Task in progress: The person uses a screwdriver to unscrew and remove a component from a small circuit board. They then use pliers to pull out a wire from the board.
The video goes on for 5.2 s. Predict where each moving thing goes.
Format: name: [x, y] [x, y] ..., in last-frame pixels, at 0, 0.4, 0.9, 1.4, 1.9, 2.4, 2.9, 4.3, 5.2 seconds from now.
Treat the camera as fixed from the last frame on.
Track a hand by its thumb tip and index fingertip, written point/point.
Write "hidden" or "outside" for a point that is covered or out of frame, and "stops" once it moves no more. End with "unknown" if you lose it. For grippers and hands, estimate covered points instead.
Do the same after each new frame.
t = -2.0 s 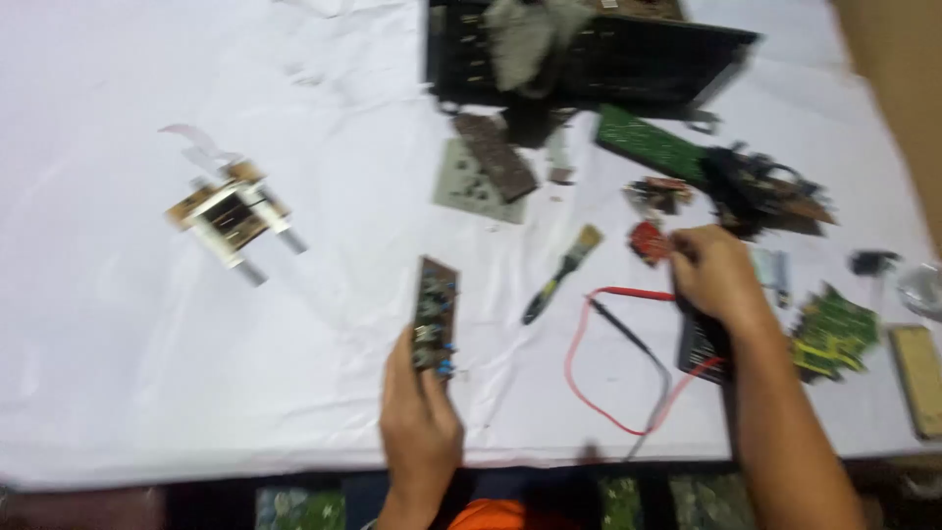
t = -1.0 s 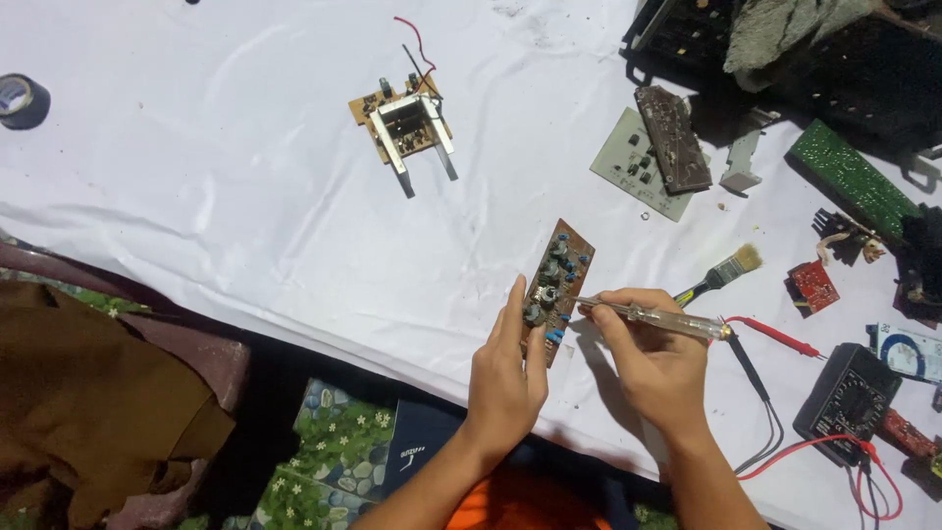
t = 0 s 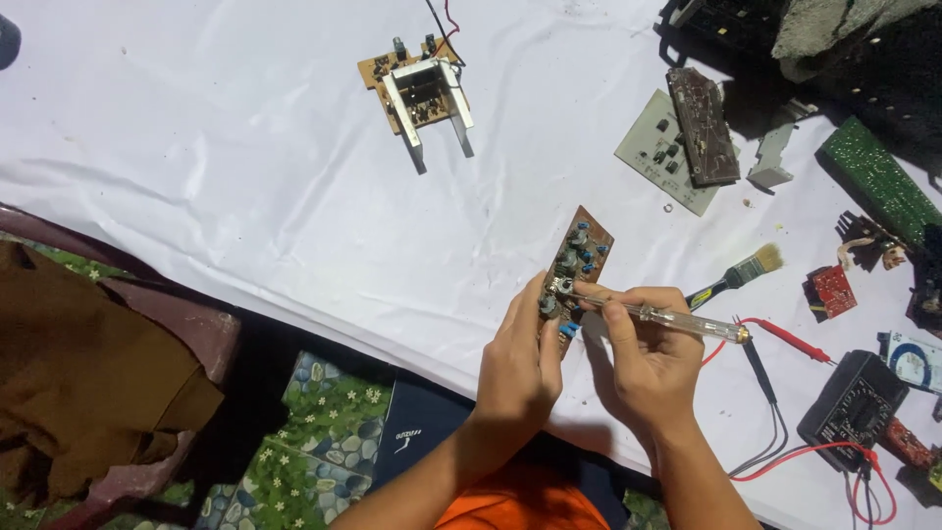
clear-handled tester screwdriver: [662, 317] [655, 327] [653, 326] [647, 334] [642, 338] [630, 357] [660, 340] [642, 333] [654, 333]
small gray potentiometer shaft: [562, 284] [561, 285] [557, 285] [555, 283] [553, 283] [556, 282] [564, 290] [577, 290] [583, 296]
left hand: [550, 322]/[547, 270] [549, 323]/[546, 270] [544, 321]/[543, 271] [543, 321]/[539, 271] [541, 320]/[540, 271] [544, 322]/[543, 282] [548, 331]/[546, 284] [560, 330]/[552, 293] [556, 329]/[552, 285]
right hand: [610, 307]/[616, 305] [606, 306]/[618, 316] [606, 307]/[616, 309] [592, 307]/[606, 311] [591, 315]/[600, 313] [585, 324]/[591, 322] [606, 318]/[615, 313] [589, 289]/[627, 341] [599, 305]/[639, 340]

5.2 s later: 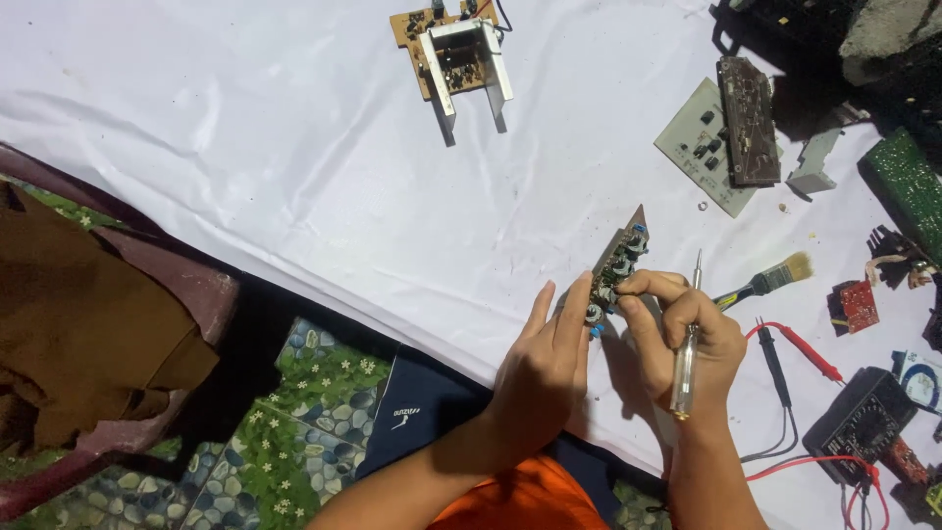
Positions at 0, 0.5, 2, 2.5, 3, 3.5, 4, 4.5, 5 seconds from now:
clear-handled tester screwdriver: [689, 337] [741, 343] [694, 352] [698, 341] [692, 334] [690, 333] [690, 337] [697, 340] [689, 337]
small gray potentiometer shaft: [615, 291] [669, 296] hidden hidden hidden hidden hidden hidden hidden
tiny white potentiometer disc: hidden [603, 292] [603, 293] [604, 291] [603, 292] [602, 293] [547, 247] [532, 253] [532, 253]
right hand: [631, 303]/[673, 343] [686, 302]/[720, 343] [631, 315]/[655, 331] [652, 298]/[643, 314] [645, 294]/[640, 318] [641, 300]/[639, 318] [650, 302]/[649, 328] [656, 299]/[646, 320] [643, 301]/[637, 319]

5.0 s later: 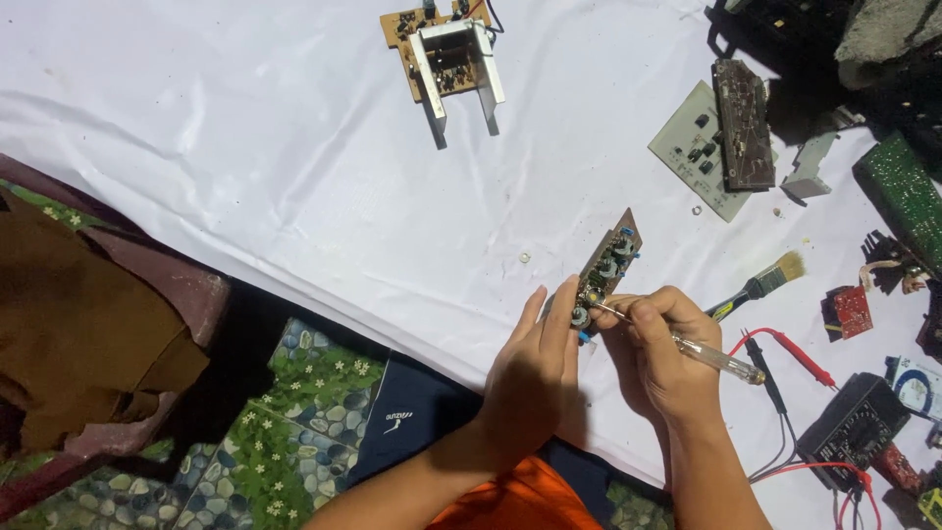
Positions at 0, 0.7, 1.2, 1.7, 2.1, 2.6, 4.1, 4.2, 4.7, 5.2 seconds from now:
clear-handled tester screwdriver: [681, 343] [674, 344] [668, 347] [667, 359] [679, 346] [673, 345] [664, 349] [664, 351] [656, 365] [646, 372]
right hand: [636, 305]/[630, 324] [625, 312]/[627, 331] [622, 313]/[625, 332] [611, 330]/[609, 349] [634, 299]/[626, 319] [629, 296]/[619, 313] [625, 300]/[619, 328] [623, 302]/[616, 328] [613, 309]/[609, 333] [602, 317]/[606, 339]

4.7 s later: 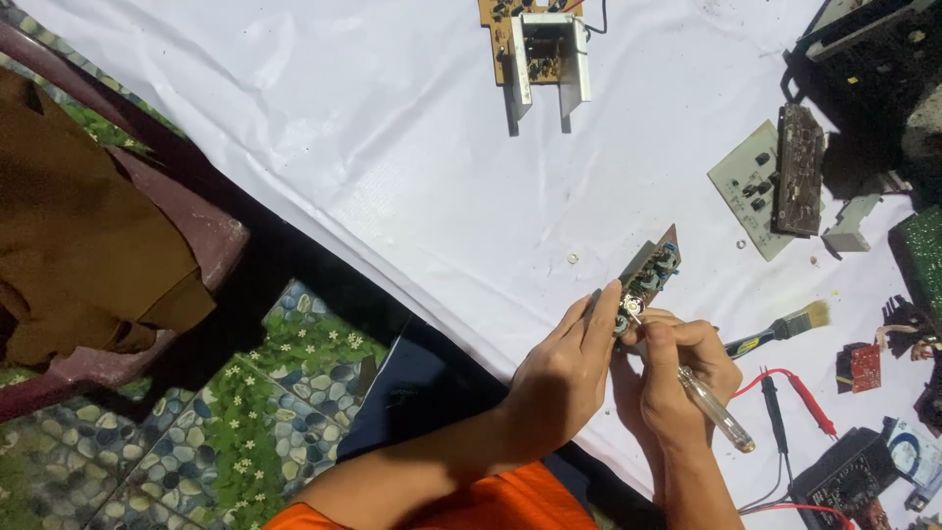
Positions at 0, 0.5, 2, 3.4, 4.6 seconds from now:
narrow brown circuit board with knobs: [643, 284] [639, 287] [632, 308] [647, 296] [655, 298]
clear-handled tester screwdriver: [693, 384] [683, 389] [700, 267] [708, 261] [708, 261]
tiny white potentiometer disc: [573, 259] [573, 259] hidden [673, 336] [697, 323]
left hand: [604, 330]/[615, 289] [602, 331]/[610, 286] [612, 336]/[619, 306] [610, 349]/[622, 302] [611, 346]/[624, 300]
right hand: [657, 323]/[649, 346] [646, 329]/[645, 351] [587, 261]/[579, 264] [679, 348]/[674, 326] [712, 331]/[690, 312]

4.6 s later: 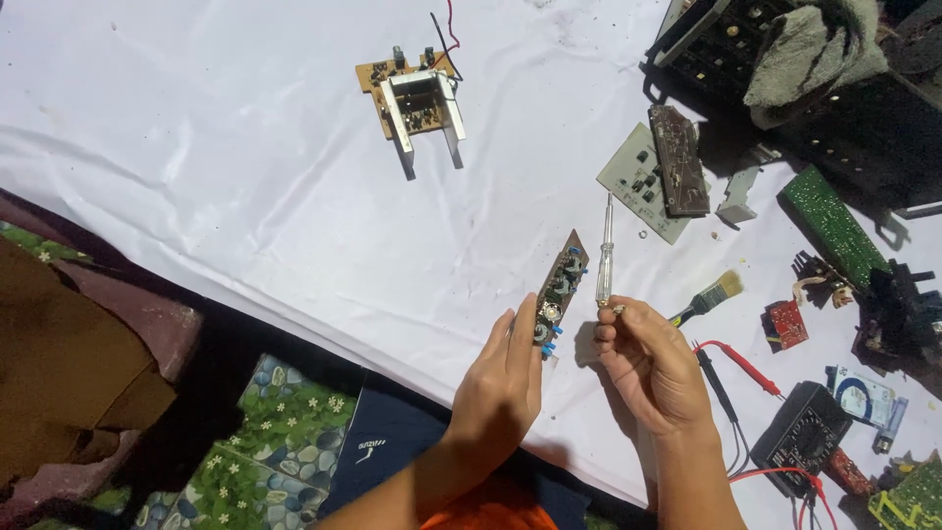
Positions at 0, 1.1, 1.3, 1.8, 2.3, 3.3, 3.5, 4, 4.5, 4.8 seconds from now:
tiny white potentiometer disc: [618, 309] [564, 317] [553, 313] [548, 311] hidden hidden hidden hidden hidden hidden
left hand: [533, 346]/[530, 300] [538, 343]/[531, 312] [534, 341]/[531, 325] [533, 345]/[532, 319] [536, 339]/[530, 308] [539, 343]/[529, 304] [536, 339]/[532, 316] [538, 338]/[530, 308] stops
right hand: [627, 314]/[608, 301] [571, 331]/[577, 318] [561, 326]/[564, 320] [560, 325]/[556, 312] [570, 327]/[554, 309] [558, 321]/[555, 315] [556, 318]/[563, 313] [558, 312]/[558, 300] [566, 326]/[554, 311] [562, 322]/[563, 315]

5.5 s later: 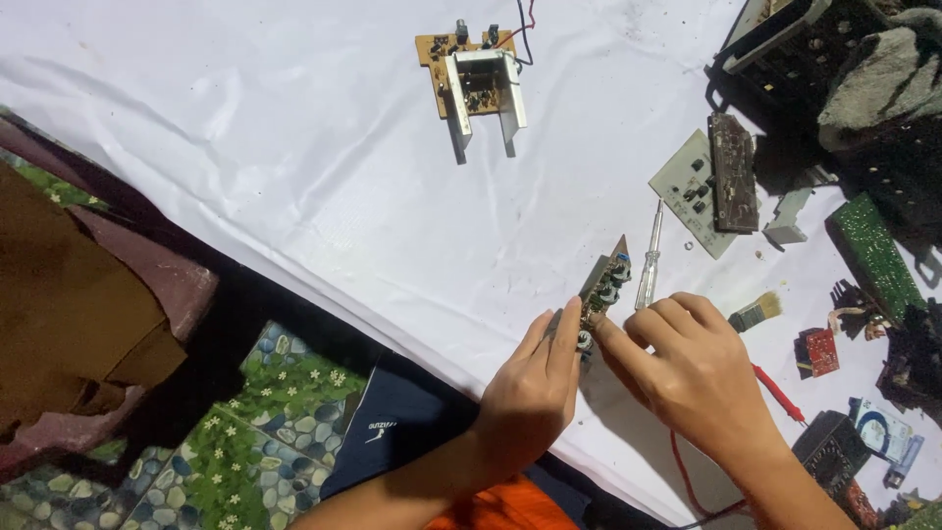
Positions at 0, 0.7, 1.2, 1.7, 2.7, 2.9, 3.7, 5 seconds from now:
narrow brown circuit board with knobs: [601, 297] [601, 300] [602, 299] [602, 298] [601, 297] [601, 295] [631, 286] [578, 277]
tiny white potentiometer disc: hidden [595, 319] [595, 319] [595, 318] hidden hidden hidden [652, 322]
left hand: [577, 345]/[574, 307] [580, 346]/[574, 313] [580, 344]/[577, 320] [581, 347]/[575, 313] [578, 345]/[574, 308] [578, 346]/[573, 305] [590, 337]/[608, 299] [547, 317]/[548, 280]
right hand: [614, 324]/[601, 316] [619, 348]/[623, 328] [618, 339]/[605, 322] [612, 328]/[613, 314] [596, 326]/[600, 323] [600, 332]/[603, 321] [642, 331]/[647, 317] [649, 346]/[634, 293]

